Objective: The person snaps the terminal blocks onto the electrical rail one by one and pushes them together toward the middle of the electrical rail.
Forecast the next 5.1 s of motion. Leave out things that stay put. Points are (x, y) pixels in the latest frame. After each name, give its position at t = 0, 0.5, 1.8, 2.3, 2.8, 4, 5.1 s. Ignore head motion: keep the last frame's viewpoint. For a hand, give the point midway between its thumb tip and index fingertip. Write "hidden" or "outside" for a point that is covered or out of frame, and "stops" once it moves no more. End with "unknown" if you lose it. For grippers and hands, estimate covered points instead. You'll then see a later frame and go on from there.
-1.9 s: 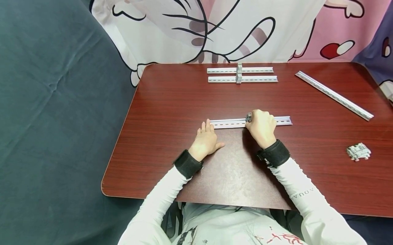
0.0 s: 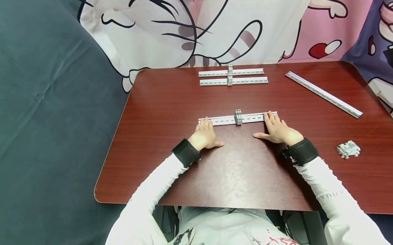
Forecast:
slotted metal DIN rail: (238, 118) (235, 108) (233, 93) (233, 91) stops
group of grey terminal blocks: (238, 117) (235, 106) (233, 91) stops
slotted metal DIN rail: (324, 94) (324, 94) (324, 94) (324, 94) (324, 94) (325, 95) (294, 114)
right hand: (255, 124) (250, 112) (248, 96) (247, 95) (248, 94) (317, 102) (304, 120)

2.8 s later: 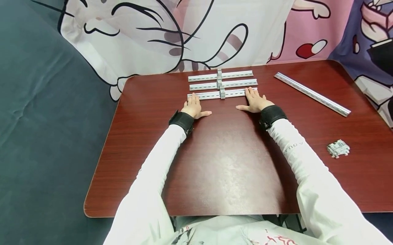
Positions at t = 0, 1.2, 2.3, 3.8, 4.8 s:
slotted metal DIN rail: (312, 94) (312, 95) (283, 115) (233, 116) (227, 114)
left hand: (200, 103) (249, 116) (256, 120) (204, 127) (197, 125)
right hand: (238, 97) (305, 102) (293, 121) (249, 122) (251, 119)

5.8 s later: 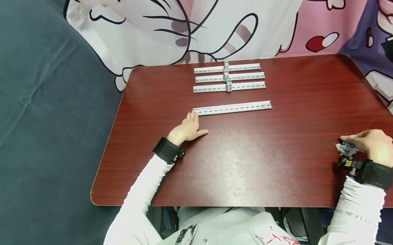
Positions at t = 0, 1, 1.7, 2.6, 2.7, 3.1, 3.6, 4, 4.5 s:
grey terminal block: (347, 145) (269, 115) (209, 109) (199, 108) (199, 108) (198, 106) (198, 106) (198, 106) (199, 110)
right hand: (345, 140) (263, 112) (208, 108) (196, 111) (195, 112) (193, 111) (193, 108) (192, 113) (223, 121)

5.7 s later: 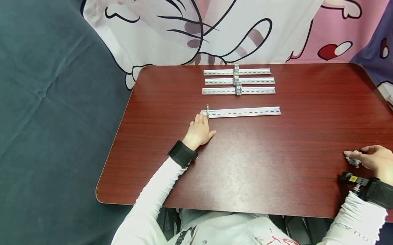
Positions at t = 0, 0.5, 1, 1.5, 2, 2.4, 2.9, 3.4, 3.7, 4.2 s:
grey terminal block: hidden (353, 154) (357, 154) (357, 154) (358, 149) (319, 129) (282, 123) (240, 113) (222, 110) (218, 110)

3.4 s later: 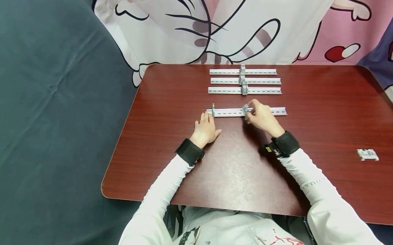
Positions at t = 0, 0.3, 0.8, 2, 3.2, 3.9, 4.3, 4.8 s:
grey terminal block: (246, 112) (229, 109) (224, 109) hidden (224, 110) stops
grey terminal block: (368, 155) (368, 155) (368, 155) (368, 155) (368, 155) (368, 155) (363, 152) (358, 148)
right hand: (243, 111) (228, 110) (222, 112) (218, 113) (264, 126) (351, 146) unknown

